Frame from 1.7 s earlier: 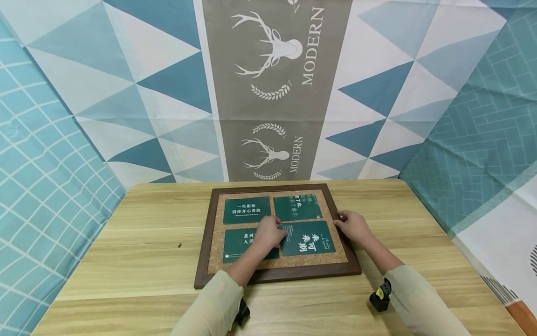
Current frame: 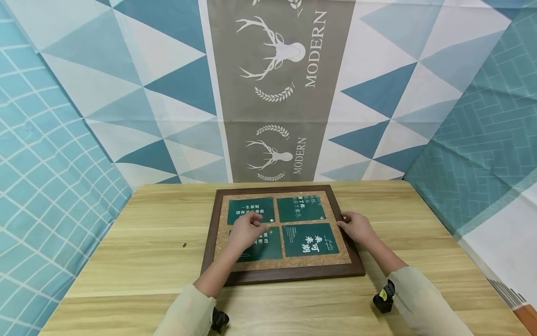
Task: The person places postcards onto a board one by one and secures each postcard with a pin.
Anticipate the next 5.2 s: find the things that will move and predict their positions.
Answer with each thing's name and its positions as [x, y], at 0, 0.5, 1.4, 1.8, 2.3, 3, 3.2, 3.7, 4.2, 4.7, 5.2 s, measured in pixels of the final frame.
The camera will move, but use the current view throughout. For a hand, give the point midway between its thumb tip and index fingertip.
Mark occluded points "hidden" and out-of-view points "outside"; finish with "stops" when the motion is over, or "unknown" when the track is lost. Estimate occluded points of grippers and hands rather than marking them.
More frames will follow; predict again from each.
left hand: [260, 224] [246, 226] [216, 228] [204, 232] [189, 235] [178, 242] [177, 244] [177, 248] [178, 248] [179, 244] [183, 239]

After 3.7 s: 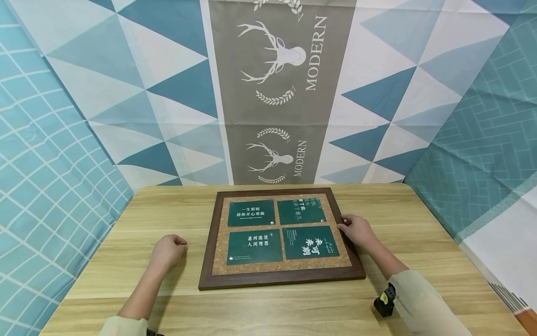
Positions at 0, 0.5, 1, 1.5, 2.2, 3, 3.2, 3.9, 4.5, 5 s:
small dark push pin: hidden hidden hidden hidden [197, 235] [206, 230] [209, 230] [219, 230] [224, 230] [231, 229]
left hand: [177, 250] [178, 250] [179, 245] [183, 240] [188, 238] [199, 232] [202, 231] [213, 232] [218, 232] [225, 232]
right hand: [337, 223] [337, 222] [337, 223] [337, 222] [337, 222] [337, 221] [337, 220] [326, 223] [318, 228] [312, 232]

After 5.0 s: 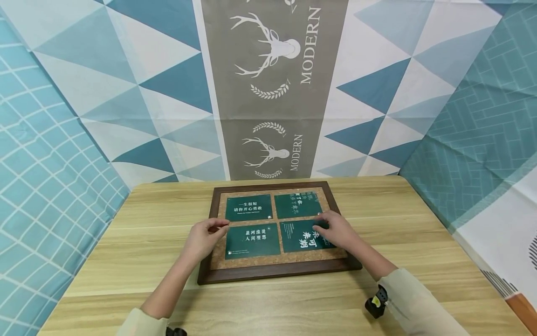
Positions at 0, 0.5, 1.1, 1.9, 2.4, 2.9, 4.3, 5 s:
small dark push pin: [228, 225] [234, 225] [248, 228] [269, 233] [280, 238] [286, 246] stops
left hand: [222, 227] [227, 228] [242, 231] [264, 235] [277, 241] [283, 249] stops
right hand: [309, 225] [306, 230] [305, 236] stops

